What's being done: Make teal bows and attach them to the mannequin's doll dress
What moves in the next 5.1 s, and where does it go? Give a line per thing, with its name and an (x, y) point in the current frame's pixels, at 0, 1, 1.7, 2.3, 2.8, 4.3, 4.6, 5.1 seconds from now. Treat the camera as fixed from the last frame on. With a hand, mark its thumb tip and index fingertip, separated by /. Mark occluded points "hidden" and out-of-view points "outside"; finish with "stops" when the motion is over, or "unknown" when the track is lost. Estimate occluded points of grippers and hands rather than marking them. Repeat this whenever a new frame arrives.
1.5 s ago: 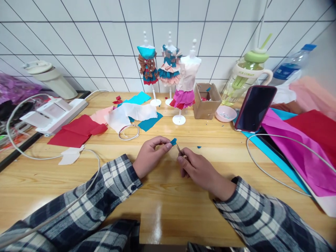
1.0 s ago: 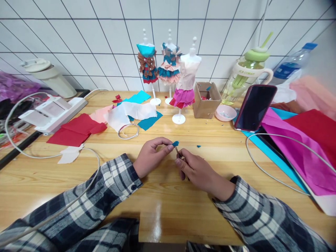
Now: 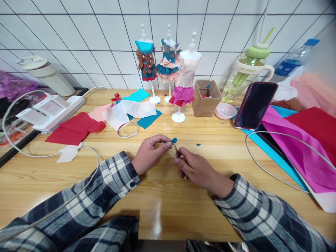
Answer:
black thread snips: (179, 154) (179, 154) (180, 152) (191, 147) (195, 141) stops
teal paper bow: (174, 141) (176, 145) (175, 146) (171, 144) (175, 150) stops
left hand: (173, 144)/(172, 145) (175, 149)/(174, 149) (176, 149)/(176, 150) (174, 148)/(174, 143) (176, 154)/(178, 136) (177, 148)/(175, 149) stops
right hand: (174, 159)/(180, 163) (174, 159)/(178, 162) (175, 155)/(177, 159) (183, 150)/(187, 151) (180, 152)/(179, 150) stops

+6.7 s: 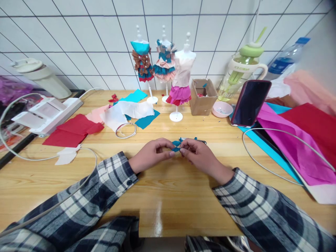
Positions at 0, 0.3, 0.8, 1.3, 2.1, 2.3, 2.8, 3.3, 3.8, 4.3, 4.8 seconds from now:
teal paper bow: (176, 146) (176, 146) (176, 151) (177, 151) (174, 148) (174, 148) (176, 149) (176, 150) (176, 146) (175, 155) (177, 158)
left hand: (176, 153)/(176, 151) (174, 151)/(174, 151) (176, 153)/(174, 154) (177, 156)/(174, 156) (176, 152)/(175, 151) (176, 153)/(174, 152) (178, 155)/(177, 150) (175, 149)/(174, 150) (175, 151)/(174, 152) (175, 158)/(175, 158) (176, 160)/(178, 161)

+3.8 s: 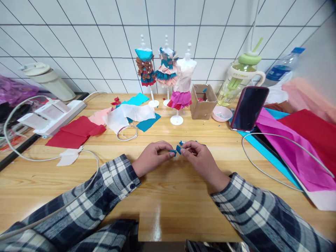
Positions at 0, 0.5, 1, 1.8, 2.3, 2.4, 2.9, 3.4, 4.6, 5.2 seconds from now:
teal paper bow: (177, 150) (176, 158) (177, 161) (178, 150) (201, 89) (202, 79) (202, 73) (200, 74) (207, 76) (203, 72)
mini mannequin with pink skirt: (182, 87) (182, 87) (182, 87) (182, 87) (179, 88) (179, 89) (183, 89) (185, 92) (193, 97) (190, 96)
left hand: (176, 155)/(175, 155) (176, 161)/(176, 161) (176, 164)/(178, 164) (175, 152)/(173, 151) (175, 121)/(171, 112) (177, 118)/(175, 114) (178, 119)/(183, 119) (181, 120)/(185, 119) (183, 124)/(187, 122) (183, 123)/(187, 120)
right hand: (182, 150)/(181, 150) (178, 156)/(180, 157) (185, 156)/(178, 158) (180, 152)/(181, 151) (204, 88)/(203, 92) (207, 77)/(205, 81) (205, 72)/(205, 75) (205, 73)/(206, 77) (207, 77)/(221, 70) (205, 75)/(205, 72)

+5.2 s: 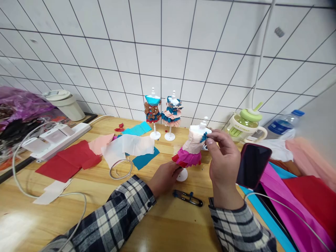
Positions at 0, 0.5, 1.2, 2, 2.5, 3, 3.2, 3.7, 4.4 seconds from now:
teal paper bow: (205, 137) (204, 137) (204, 136) (208, 144) (212, 147) (185, 190) (179, 208) (172, 216) (175, 233)
mini mannequin with pink skirt: (192, 149) (191, 149) (191, 148) (191, 150) (189, 147) (184, 143) (185, 146) stops
left hand: (183, 169)/(187, 165) (182, 169)/(186, 166) (181, 169)/(185, 166) (180, 166)/(185, 161) (179, 164)/(183, 160) (174, 163)/(175, 157) (168, 176)/(168, 172) (171, 216)/(170, 215) (168, 220)/(162, 218)
right hand: (208, 140)/(208, 138) (213, 139)/(219, 133) (209, 140)/(218, 130) (214, 142)/(219, 137) (218, 146)/(223, 140) (191, 190)/(196, 186) (184, 209)/(189, 203) (176, 218)/(180, 210) (197, 194)/(193, 193)

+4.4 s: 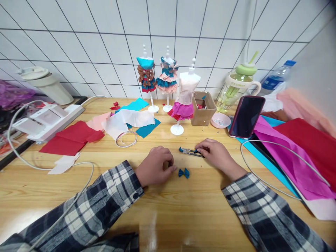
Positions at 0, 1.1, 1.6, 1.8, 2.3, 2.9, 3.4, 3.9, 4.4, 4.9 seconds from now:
black thread snips: (192, 152) (192, 152) (192, 152) (192, 152) (192, 152) (199, 146) (197, 155) (196, 161) (198, 149) (200, 148)
narrow teal paper strip: hidden (178, 159) (182, 160) (182, 158) (183, 161) (178, 148) (183, 161) (185, 168) (183, 163) (178, 155)
left hand: (177, 168)/(171, 168) (175, 163)/(174, 164) (182, 163)/(182, 151) (182, 164)/(181, 163) (182, 164)/(180, 165) (178, 155)/(177, 150) (185, 164)/(182, 152) (186, 170)/(183, 169) (183, 165)/(181, 167) (181, 157)/(178, 159)
right hand: (198, 149)/(195, 149) (191, 153)/(188, 154) (188, 156)/(185, 157) (189, 155)/(186, 156) (192, 152)/(188, 144) (196, 149)/(195, 147) (185, 157)/(183, 156) (186, 165)/(184, 155) (196, 149)/(193, 152) (196, 150)/(191, 147)

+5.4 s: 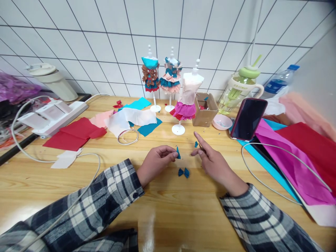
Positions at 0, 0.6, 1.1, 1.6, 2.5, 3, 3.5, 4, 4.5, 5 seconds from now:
black thread snips: (202, 149) (195, 153) (183, 160) stops
left hand: (181, 154)/(178, 156) (176, 149)/(177, 151) (178, 148)/(178, 148) (179, 150)/(179, 152) (179, 150)/(178, 154) (180, 150)/(179, 153) (180, 151)/(179, 152) (181, 153)/(181, 155) (181, 152)/(180, 155) (183, 154)/(181, 158)
right hand: (200, 150)/(196, 134) (192, 155)/(188, 147) (182, 162)/(181, 166) (182, 164)/(182, 168) (182, 162)/(183, 169) (182, 163)/(184, 169) (183, 163)/(186, 170) (182, 164)/(182, 166) stops

